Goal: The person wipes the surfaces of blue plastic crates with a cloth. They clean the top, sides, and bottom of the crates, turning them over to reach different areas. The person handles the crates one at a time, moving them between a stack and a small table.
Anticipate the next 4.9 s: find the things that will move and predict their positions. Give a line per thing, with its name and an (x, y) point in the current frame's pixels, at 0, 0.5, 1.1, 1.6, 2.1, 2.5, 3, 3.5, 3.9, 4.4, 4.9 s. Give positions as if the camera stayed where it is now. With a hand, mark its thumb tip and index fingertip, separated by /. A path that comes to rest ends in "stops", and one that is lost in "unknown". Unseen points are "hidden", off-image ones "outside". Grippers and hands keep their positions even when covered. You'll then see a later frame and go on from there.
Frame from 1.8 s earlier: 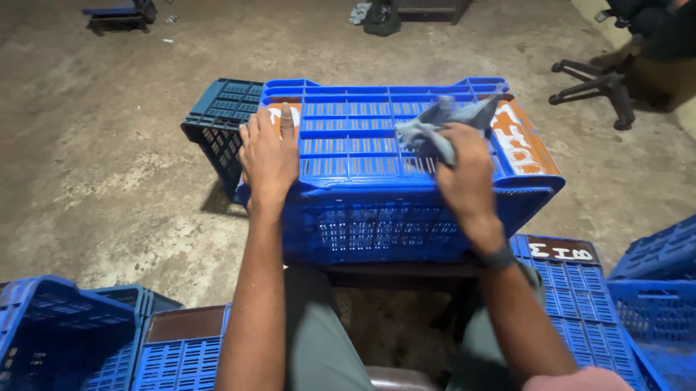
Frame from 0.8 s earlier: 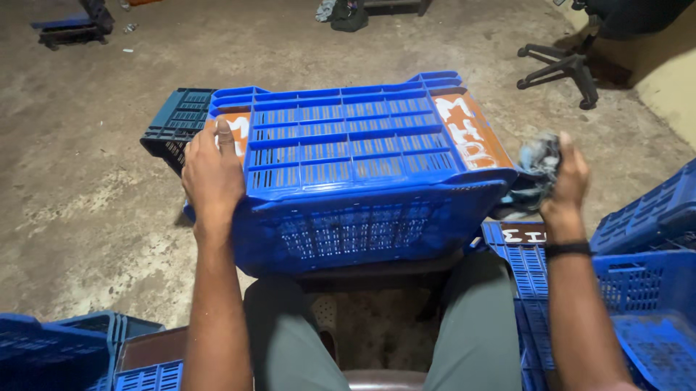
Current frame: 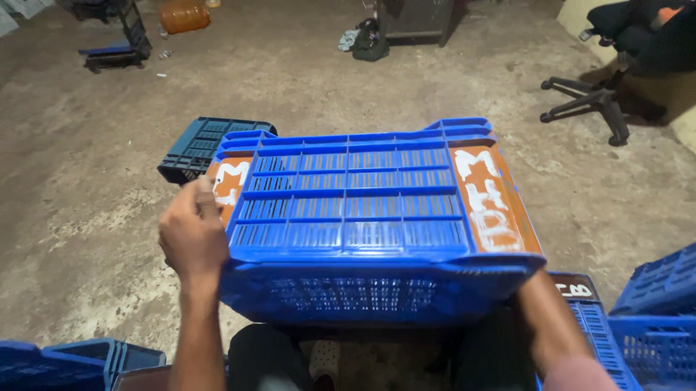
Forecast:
blue plastic crate with brown corners: (364, 223) (347, 218) (376, 209) (378, 183) (382, 178) (384, 183) (390, 167) (389, 168) (374, 175) (370, 188) (382, 203)
blue-grey cloth rag: (501, 205) (433, 173) (291, 199) (259, 192) (242, 167) (269, 230) (260, 209) (266, 286) (306, 145) (328, 270) (315, 107)
left hand: (202, 177)/(205, 177) (342, 345)/(329, 315) (388, 307)/(376, 290) (359, 283)/(361, 260) (383, 278)/(371, 259) (378, 271)/(374, 252) (374, 261)/(372, 246) (365, 262)/(358, 252) (358, 264)/(361, 255) (350, 274)/(349, 260) (362, 289)/(363, 280)
right hand: (497, 177)/(505, 193) (337, 159)/(388, 124) (304, 112)/(303, 120) (287, 290)/(263, 245) (260, 194)/(239, 170) (302, 278)/(287, 239) (290, 208)/(284, 206) (302, 314)/(285, 305) (329, 168)/(319, 156) (344, 313)/(329, 296) (333, 167)/(306, 135)

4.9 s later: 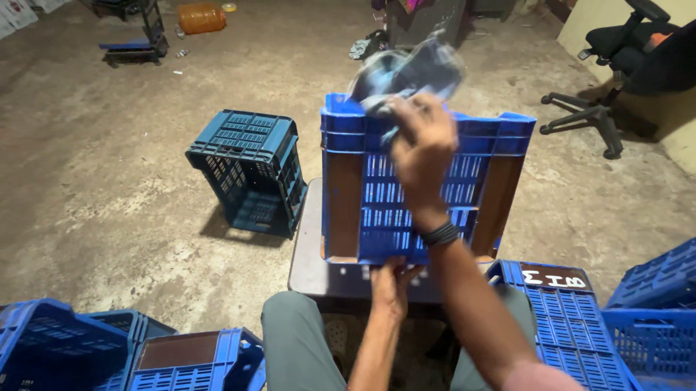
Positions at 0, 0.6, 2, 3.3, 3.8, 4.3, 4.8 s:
blue-grey cloth rag: (405, 78) (539, 134) (492, 235) (510, 209) (499, 217) (449, 203) (433, 210)
right hand: (409, 128)/(395, 99) (535, 166)/(541, 146) (496, 261)/(493, 245) (493, 232)/(499, 224) (487, 229)/(496, 216) (444, 237)/(442, 218) (441, 230)/(434, 212)

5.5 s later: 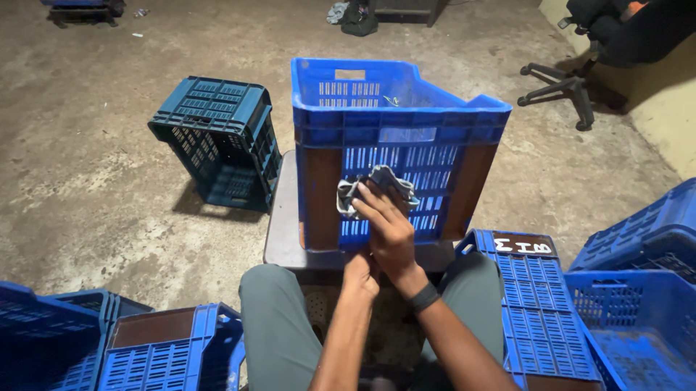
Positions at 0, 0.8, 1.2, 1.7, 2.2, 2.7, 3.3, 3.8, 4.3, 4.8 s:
blue-grey cloth rag: (375, 191) (361, 189) (327, 145) (328, 205) (353, 120) (491, 122) (360, 180) (445, 204) (469, 157) (436, 227)
left hand: (371, 237)/(373, 230) (375, 238)/(372, 226) (368, 234)/(374, 225) (391, 249)/(379, 235) (374, 239)/(375, 231) (374, 238)/(376, 235) (359, 243)/(364, 227) (371, 236)/(373, 232) (368, 238)/(372, 235) (367, 240)/(370, 237)
right hand: (375, 215)/(356, 200) (386, 190)/(380, 175) (321, 173)/(310, 162) (345, 221)/(329, 211) (367, 129)/(367, 113) (507, 138)/(509, 112) (357, 207)/(338, 195) (447, 216)/(443, 199) (483, 172)/(488, 146) (441, 240)/(447, 221)

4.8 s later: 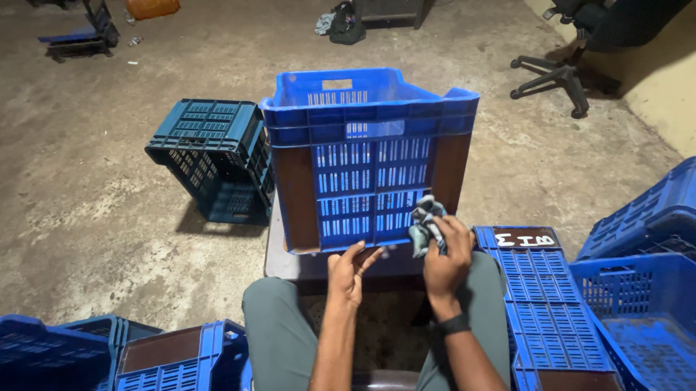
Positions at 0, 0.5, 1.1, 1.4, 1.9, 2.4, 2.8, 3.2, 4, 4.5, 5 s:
blue plastic crate with brown corners: (370, 160) (369, 158) (367, 150) (368, 150) (372, 152) (372, 147) (358, 147) (357, 155) (369, 159) (370, 151) (376, 156)
blue-grey cloth rag: (427, 225) (434, 123) (381, 213) (384, 151) (291, 176) (340, 177) (326, 209) (407, 130) (395, 218) (340, 214) (443, 163)
left hand: (362, 243)/(365, 240) (361, 238)/(364, 233) (353, 225)/(360, 224) (360, 229)/(362, 228) (354, 224)/(351, 215) (359, 225)/(356, 213) (340, 229)/(344, 223) (350, 237)/(350, 233) (360, 252)/(360, 244) (356, 237)/(353, 224) (370, 242)/(368, 235)
right hand: (434, 236)/(438, 218) (451, 131)/(451, 101) (382, 247)/(370, 228) (385, 164)/(385, 144) (291, 211)/(275, 202) (359, 196)/(351, 186) (344, 245)/(331, 228) (427, 147)/(417, 127) (420, 236)/(405, 218) (344, 241)/(342, 228) (456, 172)/(459, 153)

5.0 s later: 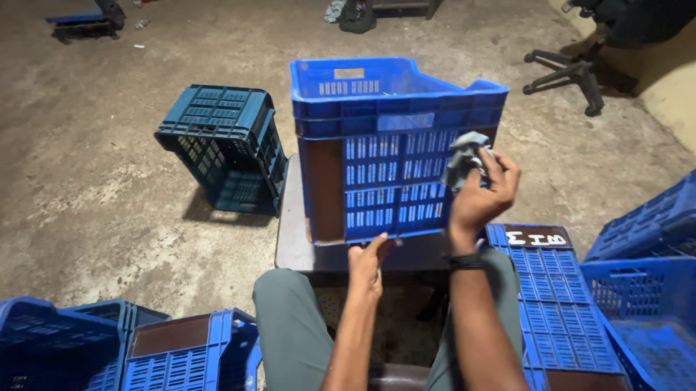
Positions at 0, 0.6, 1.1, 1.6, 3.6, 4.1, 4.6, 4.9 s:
blue plastic crate with brown corners: (394, 150) (394, 158) (383, 159) (391, 157) outside outside (678, 304) (678, 304)
dark teal plastic crate: (224, 147) (224, 147) (224, 147) (224, 147) (224, 147) (224, 147) (226, 160) (237, 158)
blue-grey cloth rag: (465, 159) (333, 159) (453, 136) (345, 213) hidden hidden hidden hidden
left hand: (384, 236)/(382, 230) (382, 245)/(380, 239) (377, 254)/(378, 249) (376, 251)/(374, 238) (183, 201)/(181, 190) (249, 189)/(254, 197) (213, 147)/(223, 161) (181, 133)/(190, 134)
right hand: (478, 168)/(483, 149) (338, 182)/(328, 171) (468, 150)/(472, 121) (356, 243)/(349, 233) outside (669, 265)/(692, 260) (678, 288)/outside (667, 281)/(685, 270)

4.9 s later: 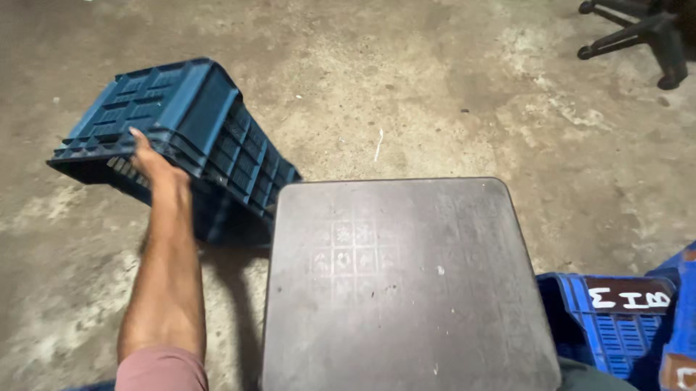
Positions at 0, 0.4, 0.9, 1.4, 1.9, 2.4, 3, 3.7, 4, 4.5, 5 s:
dark teal plastic crate: (183, 150) (135, 106) (234, 101) (358, 159) (352, 163) (350, 160) (333, 166) (351, 161) (354, 155) (343, 147) (347, 157)
blue-grey cloth rag: hidden (678, 259) (451, 161) (480, 139) (518, 110) (418, 145) (425, 141) (217, 156) (238, 118) (341, 59) (268, 79)
left hand: (133, 129)/(146, 130) (23, 56)/(50, 50) (15, 194)/(38, 159) (230, 236)/(239, 207) (256, 239)/(266, 213) (273, 242)/(289, 226) (184, 252)/(171, 242) (169, 139)/(199, 122) (155, 139)/(192, 119) (158, 126)/(201, 111) (167, 131)/(204, 122)
right hand: (627, 229)/(644, 217) (629, 226)/(643, 212) (473, 117)/(456, 111) (509, 171)/(496, 162) (531, 108)/(557, 93) (384, 160)/(388, 147) (432, 160)/(430, 143) (233, 196)/(212, 184) (260, 135)/(235, 138) (338, 73)/(331, 64) (283, 94)/(271, 86)

